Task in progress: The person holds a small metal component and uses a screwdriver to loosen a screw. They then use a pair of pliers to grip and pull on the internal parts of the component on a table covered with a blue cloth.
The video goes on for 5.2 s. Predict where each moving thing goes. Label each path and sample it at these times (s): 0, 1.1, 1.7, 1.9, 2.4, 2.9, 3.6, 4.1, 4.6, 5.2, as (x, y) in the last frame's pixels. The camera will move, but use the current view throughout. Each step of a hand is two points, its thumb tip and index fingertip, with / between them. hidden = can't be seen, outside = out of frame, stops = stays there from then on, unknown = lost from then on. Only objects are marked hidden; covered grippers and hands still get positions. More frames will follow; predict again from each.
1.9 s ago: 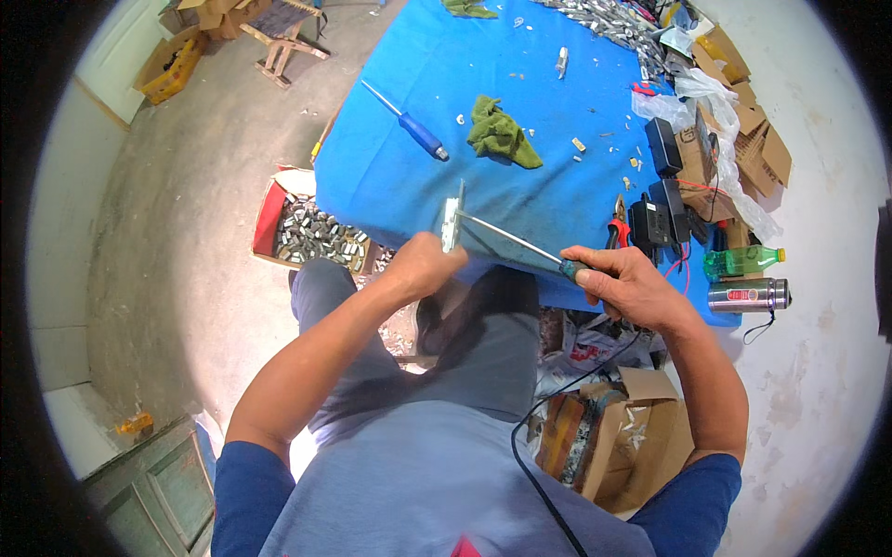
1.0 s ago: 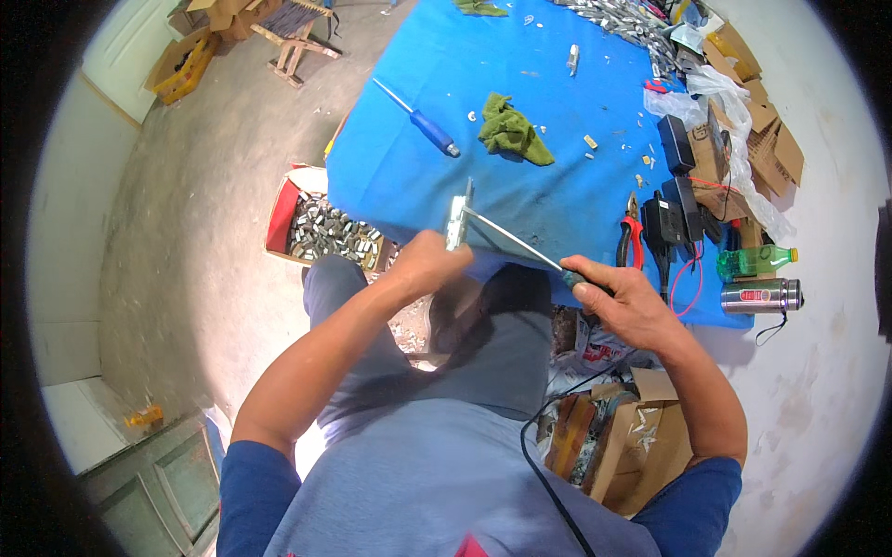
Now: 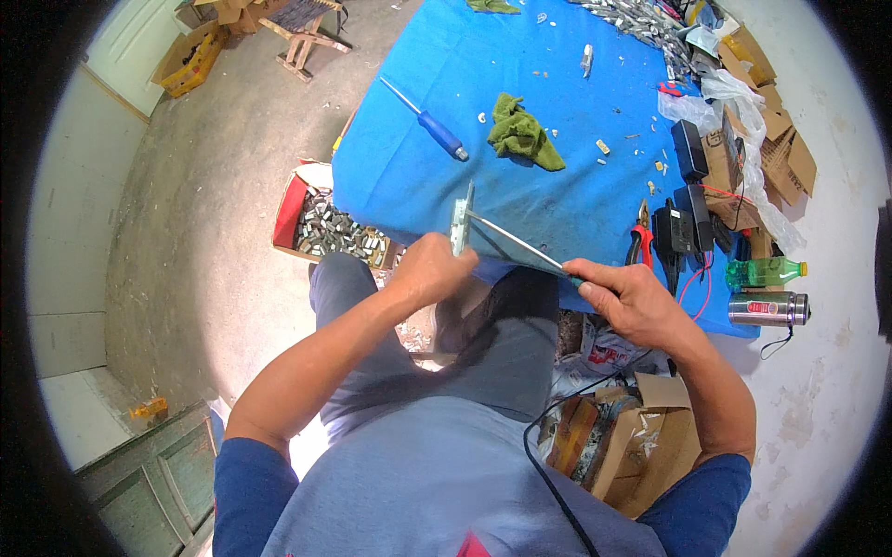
small silver metal component: (461, 224) (463, 224) (463, 224) (463, 232) (463, 231) (463, 228) (461, 230) (471, 240) (471, 232) (475, 229)
long teal-handled screwdriver: (549, 259) (550, 271) (551, 268) (552, 275) (550, 273) (554, 258) (542, 279) (526, 319) (553, 321) (536, 309)
left hand: (470, 253)/(445, 272) (470, 254)/(451, 271) (470, 258)/(450, 271) (465, 263)/(439, 276) (466, 262)/(444, 276) (467, 260)/(439, 275) (464, 262)/(445, 279) (488, 267)/(467, 286) (480, 258)/(454, 270) (480, 251)/(462, 276)
right hand: (582, 293)/(567, 269) (577, 311)/(567, 282) (586, 291)/(568, 281) (579, 308)/(569, 280) (583, 312)/(573, 285) (590, 291)/(574, 267) (576, 305)/(559, 289) (553, 335)/(527, 320) (569, 351)/(560, 323) (553, 338)/(542, 314)

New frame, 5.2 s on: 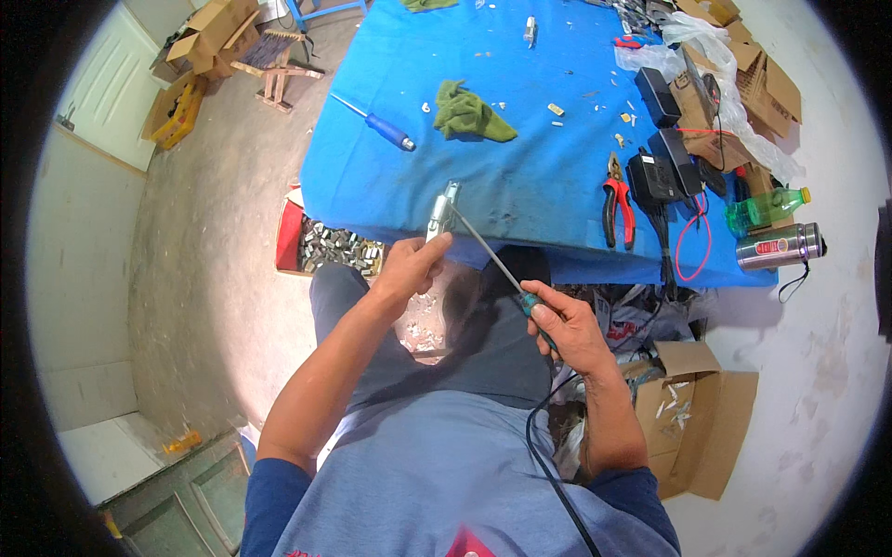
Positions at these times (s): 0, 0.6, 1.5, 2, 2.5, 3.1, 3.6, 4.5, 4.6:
small silver metal component: (440, 214) (447, 222) (458, 222) stops
long teal-handled screwdriver: (514, 283) (517, 284) (531, 288) (531, 288) (536, 289) (537, 284) stops
left hand: (448, 234)/(437, 262) (459, 244)/(448, 265) (462, 244)/(444, 254) (471, 243)/(453, 257) (470, 243)/(452, 255) (469, 245)/(453, 253) (469, 243)/(453, 254) (471, 238)/(461, 261) (470, 236)/(460, 260)
right hand: (535, 310)/(523, 287) (540, 314)/(527, 291) (553, 327)/(545, 297) (553, 325)/(545, 297) (569, 334)/(562, 305) (573, 329)/(562, 300) (570, 329)/(559, 296) (568, 315)/(559, 287) (570, 317)/(563, 288)

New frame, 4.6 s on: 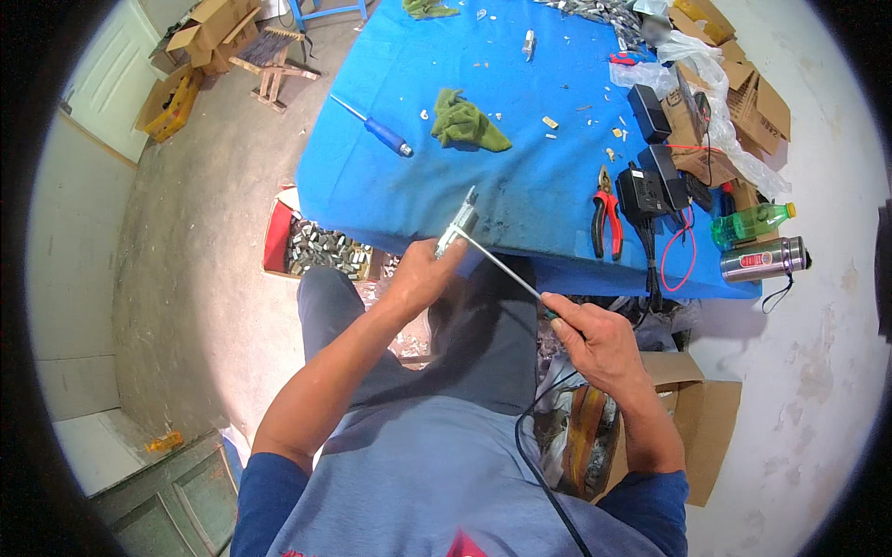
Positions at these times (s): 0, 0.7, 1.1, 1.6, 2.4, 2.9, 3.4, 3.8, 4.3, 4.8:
right hand: (559, 324)/(552, 295) (566, 332)/(554, 296) (564, 328)/(550, 292) (574, 321)/(556, 285) (562, 314)/(544, 289) (550, 325)/(536, 290) (539, 321)/(533, 290) (549, 314)/(535, 292) (549, 315)/(537, 288) (543, 312)/(536, 277)

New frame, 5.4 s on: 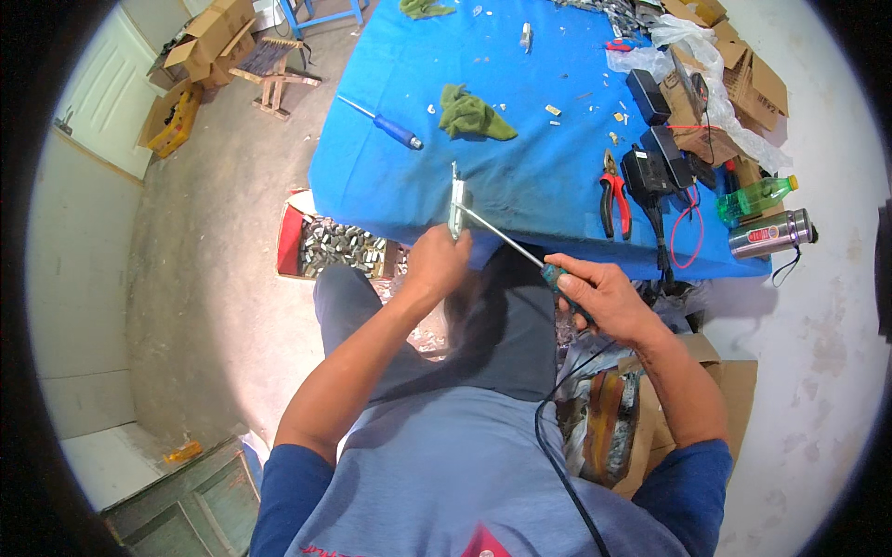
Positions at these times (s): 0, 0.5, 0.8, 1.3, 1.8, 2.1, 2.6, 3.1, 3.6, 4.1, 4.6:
small silver metal component: (457, 206) (456, 208) (452, 204) (467, 214) (462, 246) (493, 238) (514, 244) (510, 228) (483, 207) stops
long teal-handled screwdriver: (532, 259) (529, 260) (529, 261) (516, 201) (468, 201) (498, 194) (503, 194) (484, 180) (581, 219) (567, 271) (559, 259)
left hand: (467, 231)/(452, 247) (466, 232)/(452, 251) (467, 229)/(457, 252) (482, 239)/(469, 255) (490, 282)/(470, 284) (496, 276)/(477, 289) (468, 236)/(451, 252) (481, 247)/(463, 255) (460, 234)/(445, 256) (468, 230)/(452, 244) (469, 230)/(454, 245)
right hand: (563, 278)/(547, 263) (553, 291)/(548, 259) (546, 296)/(542, 264) (518, 254)/(527, 235) (475, 254)/(470, 234) (504, 235)/(489, 222) (530, 236)/(509, 235) (521, 212)/(505, 216) (609, 265)/(603, 232) (599, 312)/(592, 281) (595, 298)/(584, 269)

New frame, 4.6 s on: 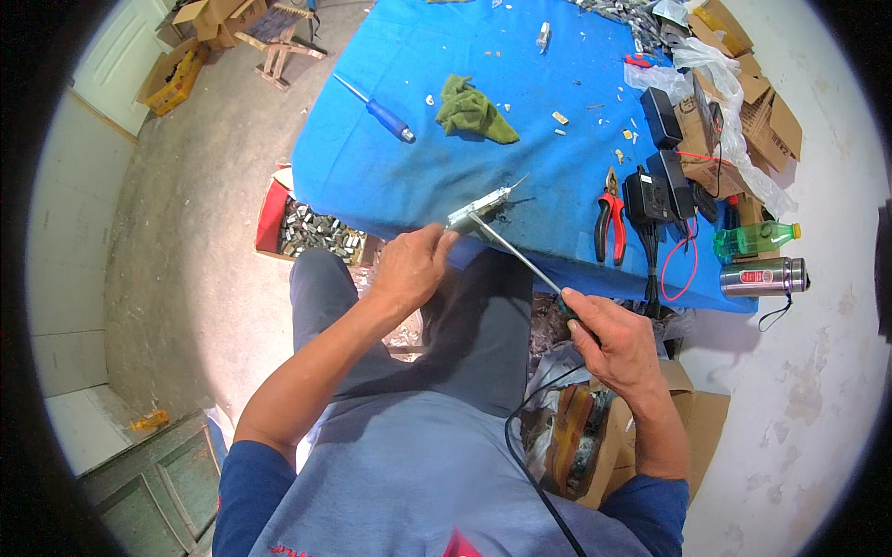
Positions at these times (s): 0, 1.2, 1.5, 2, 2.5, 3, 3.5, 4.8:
long teal-handled screwdriver: (545, 280) (550, 271) (549, 269) (559, 260) (564, 235) (561, 247) (553, 259) (561, 258)
right hand: (577, 325)/(569, 294) (583, 308)/(573, 277) (588, 303)/(575, 275) (594, 286)/(584, 267) (603, 255)/(589, 239) (600, 271)/(584, 245) (590, 272)/(571, 261) (597, 281)/(583, 261)

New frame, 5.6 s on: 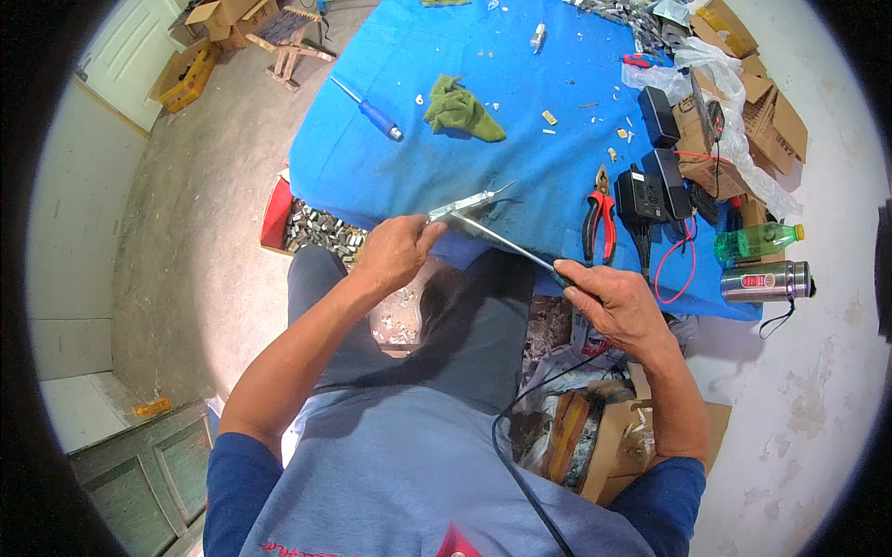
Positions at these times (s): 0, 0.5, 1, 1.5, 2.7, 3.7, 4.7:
small silver metal component: (463, 205) (464, 206) (465, 208) (463, 210) (463, 207) (446, 203) (406, 327)
long teal-handled screwdriver: (537, 260) (536, 249) (544, 239) (538, 242) (524, 254) (576, 209) (505, 154)
left hand: (443, 225)/(423, 237) (445, 228)/(425, 238) (445, 230)/(425, 240) (442, 228)/(419, 238) (442, 228)/(421, 237) (434, 230)/(417, 246) (365, 298)/(384, 345)
right hand: (571, 294)/(563, 265) (580, 283)/(566, 258) (585, 269)/(567, 243) (580, 261)/(561, 243) (568, 282)/(555, 257) (585, 262)/(595, 226) (424, 351)/(420, 320)

